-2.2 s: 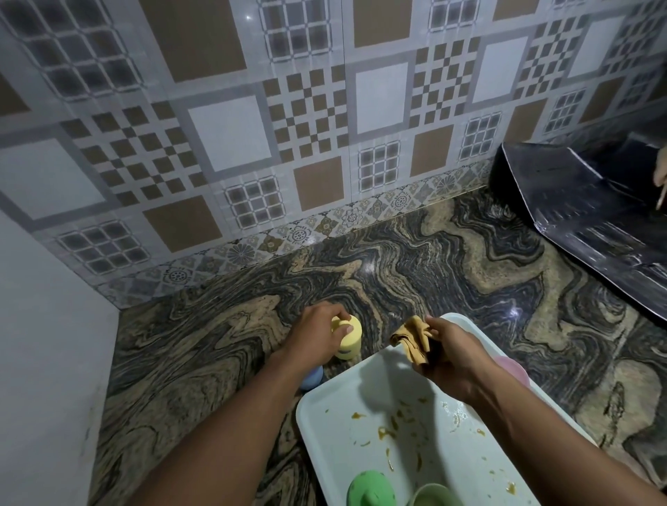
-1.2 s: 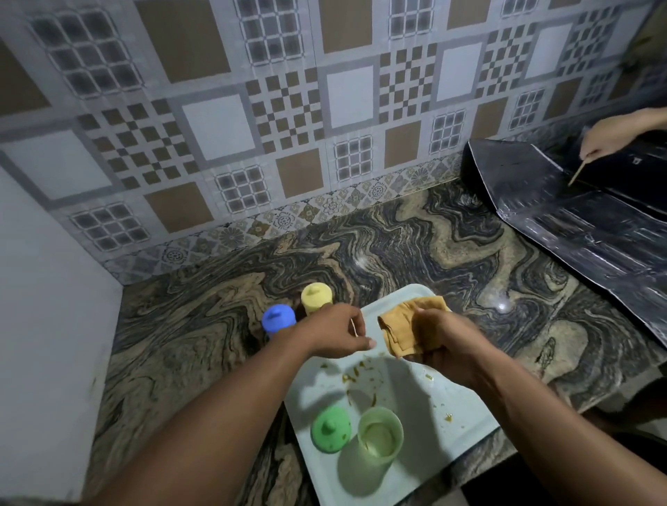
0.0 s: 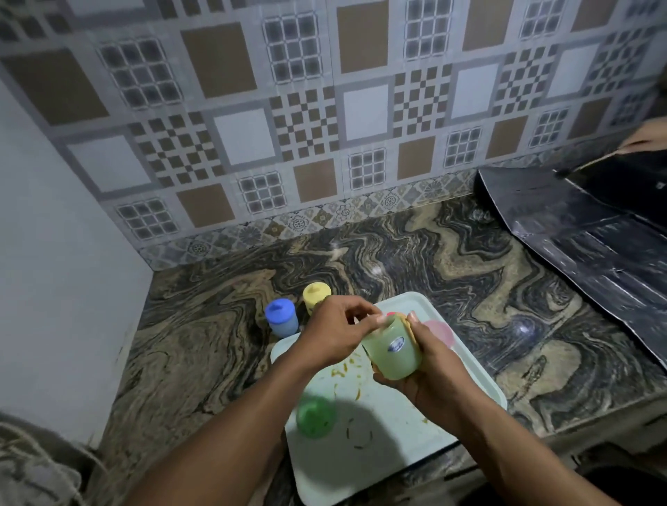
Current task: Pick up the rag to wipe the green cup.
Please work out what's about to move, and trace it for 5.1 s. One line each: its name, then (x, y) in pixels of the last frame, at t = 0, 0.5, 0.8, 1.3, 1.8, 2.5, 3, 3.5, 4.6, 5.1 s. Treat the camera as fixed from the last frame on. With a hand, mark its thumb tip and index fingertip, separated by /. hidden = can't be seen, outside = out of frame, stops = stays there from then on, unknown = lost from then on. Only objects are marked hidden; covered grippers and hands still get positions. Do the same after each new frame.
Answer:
yellow-orange rag: (410, 332) (397, 336) (390, 321) (406, 293) (402, 282) (406, 262) (403, 264) (398, 265) (387, 300) (373, 279)
pale green cup: (392, 349) (387, 315) (382, 303) (391, 275) (382, 271) (379, 280) (373, 281) (372, 283) (366, 297) (352, 288)
left hand: (385, 314)/(384, 317) (381, 290)/(387, 293) (379, 284)/(387, 285) (380, 276)/(384, 271) (376, 294)/(367, 252) (377, 294)/(368, 267) (374, 293)/(365, 253) (365, 300)/(371, 263) (358, 309)/(369, 272) (356, 302)/(345, 269)
right hand: (408, 314)/(383, 325) (399, 287)/(364, 304) (388, 275)/(357, 291) (402, 267)/(378, 270) (402, 246)/(386, 247) (397, 251)/(381, 257) (393, 257)/(379, 260) (391, 258)/(376, 260) (390, 280)/(373, 285) (373, 279)/(357, 278)

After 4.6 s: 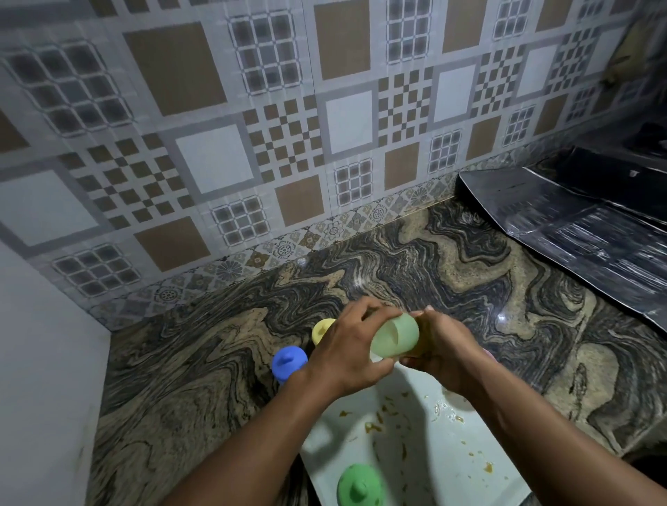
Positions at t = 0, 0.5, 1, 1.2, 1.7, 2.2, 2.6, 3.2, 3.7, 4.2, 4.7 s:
yellow-orange rag: (421, 334) (407, 315) (412, 340) (406, 331) (417, 319) (413, 321) (413, 328) (419, 327) (427, 389) (431, 449) (413, 397)
pale green cup: (396, 335) (383, 329) (380, 332) (371, 340) (369, 301) (366, 318) (364, 320) (363, 322) (363, 331) stops
green lid with knob: (360, 487) (360, 487) (360, 487) (360, 487) (360, 487) (360, 487) (360, 487) (360, 487) (360, 487) (359, 487) (376, 421)
left hand: (395, 353)/(400, 307) (394, 347)/(372, 307) (379, 338)/(372, 334) (382, 350)/(365, 319) (376, 316)/(369, 278) (370, 331)/(367, 297) (368, 332)/(365, 298) (369, 331)/(362, 285) (361, 402)/(365, 388) (356, 494)/(364, 469) (376, 425)/(372, 414)
right hand: (420, 310)/(401, 318) (409, 316)/(386, 315) (418, 335)/(407, 346) (414, 314)/(394, 329) (420, 291)/(403, 312) (413, 300)/(404, 317) (411, 307)/(405, 323) (418, 307)/(408, 324) (429, 365)/(430, 383) (443, 460)/(424, 453) (428, 415)/(391, 397)

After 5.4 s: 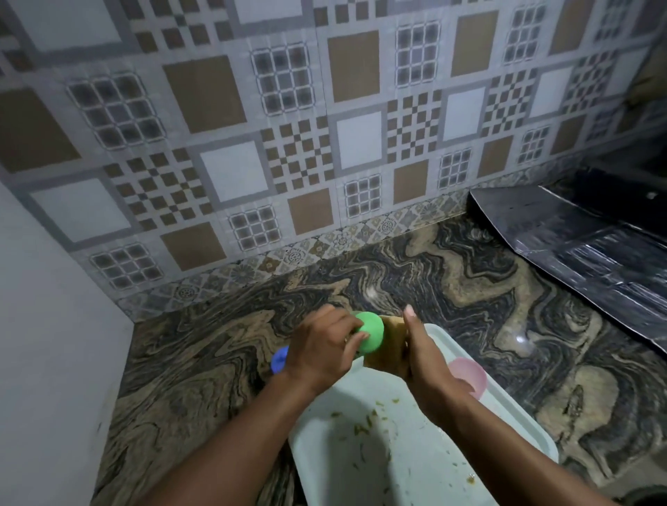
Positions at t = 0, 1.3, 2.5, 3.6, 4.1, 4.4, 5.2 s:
yellow-orange rag: (389, 346) (365, 344) (366, 307) (366, 312) (370, 305) (375, 323) (376, 315)
green lid with knob: (368, 332) (359, 339) (361, 306) (363, 316) (362, 312) (362, 328) (368, 323)
left hand: (361, 331)/(357, 327) (339, 282)/(338, 303) (338, 257)/(342, 272) (344, 267)/(356, 283) (335, 272)/(352, 281) (359, 285)/(368, 307) (346, 289)/(362, 304)
right hand: (402, 311)/(371, 324) (369, 321)/(367, 322) (371, 293)/(366, 294) (371, 295)/(371, 299) (369, 294)/(368, 297) (373, 308)/(373, 309) (380, 307)/(379, 313)

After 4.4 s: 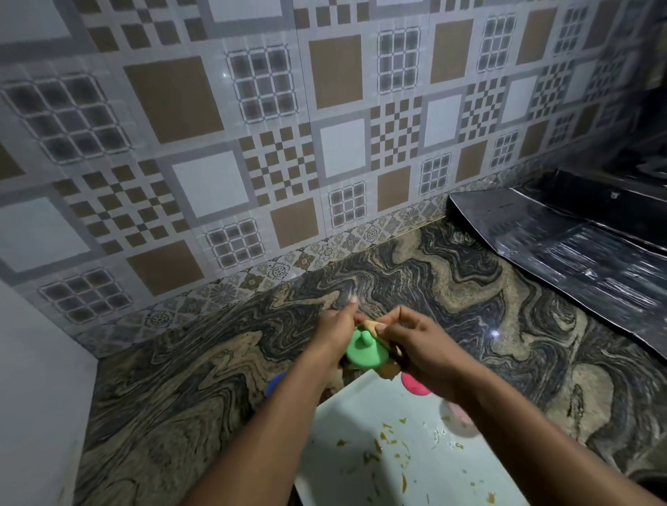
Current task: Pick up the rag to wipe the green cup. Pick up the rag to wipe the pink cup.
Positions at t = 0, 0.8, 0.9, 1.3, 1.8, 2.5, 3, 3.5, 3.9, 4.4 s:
yellow-orange rag: (382, 344) (383, 335) (385, 342) (391, 334) (417, 327) (399, 352) (400, 359) (402, 363) (398, 369) (407, 368)
green lid with knob: (366, 348) (371, 342) (370, 349) (374, 336) (375, 330) (359, 334) (361, 336) (360, 338) (360, 338) (365, 341)
left hand: (358, 302)/(369, 324) (346, 307)/(363, 322) (359, 306)/(371, 327) (345, 302)/(352, 318) (366, 325)/(368, 316) (359, 328)/(352, 327) (362, 329)/(355, 327) (361, 333)/(353, 330) (360, 332)/(352, 327) (376, 315)/(367, 304)
right hand: (378, 327)/(379, 329) (385, 326)/(386, 332) (383, 327)/(385, 330) (390, 318)/(390, 326) (434, 323)/(420, 317) (407, 337)/(402, 341) (407, 344)/(399, 344) (409, 349)/(404, 351) (411, 360)/(398, 359) (421, 360)/(407, 361)

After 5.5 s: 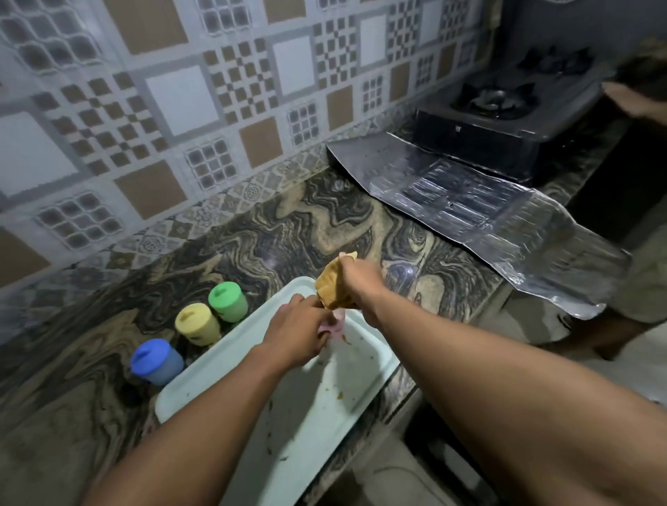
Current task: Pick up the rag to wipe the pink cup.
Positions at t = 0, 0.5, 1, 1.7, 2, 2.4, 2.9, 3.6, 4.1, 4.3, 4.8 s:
yellow-orange rag: (333, 283) (350, 281) (328, 315) (330, 312) (328, 321) (322, 322) (352, 258) (352, 260) (344, 258) (346, 257) (349, 259)
translucent pink cup: (332, 323) (331, 322) (346, 285) (343, 278) (347, 285) (338, 286) (325, 264) (357, 283) (353, 285) (355, 284) (359, 286)
left hand: (330, 329)/(336, 321) (324, 322)/(323, 323) (330, 273)/(333, 275) (333, 251)/(336, 260) (333, 268)/(341, 269) (318, 269)/(328, 268) (334, 264)/(299, 255) (376, 298)/(336, 252) (367, 295)/(338, 256) (372, 295)/(330, 249) (370, 298)/(338, 259)
right hand: (340, 254)/(334, 272) (354, 270)/(339, 282) (359, 247)/(330, 275) (345, 261)/(319, 279) (346, 275)/(314, 289) (339, 285)/(309, 301) (359, 233)/(327, 258) (363, 240)/(347, 270) (353, 238)/(339, 269) (355, 238)/(340, 268) (359, 242)/(345, 270)

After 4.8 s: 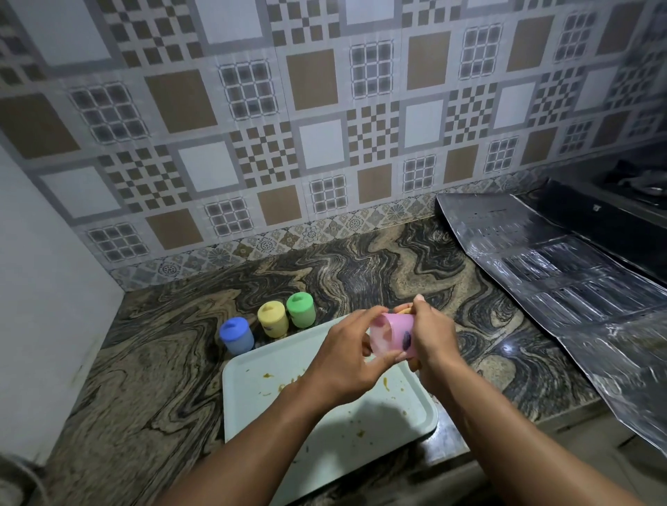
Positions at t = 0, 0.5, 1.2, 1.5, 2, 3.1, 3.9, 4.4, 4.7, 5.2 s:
yellow-orange rag: (403, 309) (409, 309) (389, 283) (391, 298) (385, 298) (382, 329) (382, 315) (363, 301) (370, 290) (362, 289)
translucent pink cup: (393, 335) (402, 339) (369, 287) (356, 265) (334, 275) (321, 267) (321, 267) (321, 267) (321, 267) hidden
bright pink lid with knob: (345, 347) (345, 347) (345, 347) (345, 347) (345, 347) (349, 345) (353, 305) (361, 292) (363, 287) (353, 297)
left hand: (405, 351)/(389, 305) (411, 361)/(394, 299) (386, 316)/(372, 271) (362, 299)/(367, 263) (342, 302)/(348, 286) (340, 330)/(344, 330) (345, 297)/(343, 297) (353, 292)/(348, 294) (357, 284)/(349, 293) (354, 259)/(347, 280)
right hand: (417, 297)/(396, 318) (422, 296)/(402, 318) (402, 272)/(383, 291) (396, 271)/(380, 277) (393, 274)/(376, 283) (385, 325)/(374, 325) (381, 306)/(372, 300) (368, 286)/(359, 291) (366, 283)/(368, 280) (356, 271)/(355, 274)

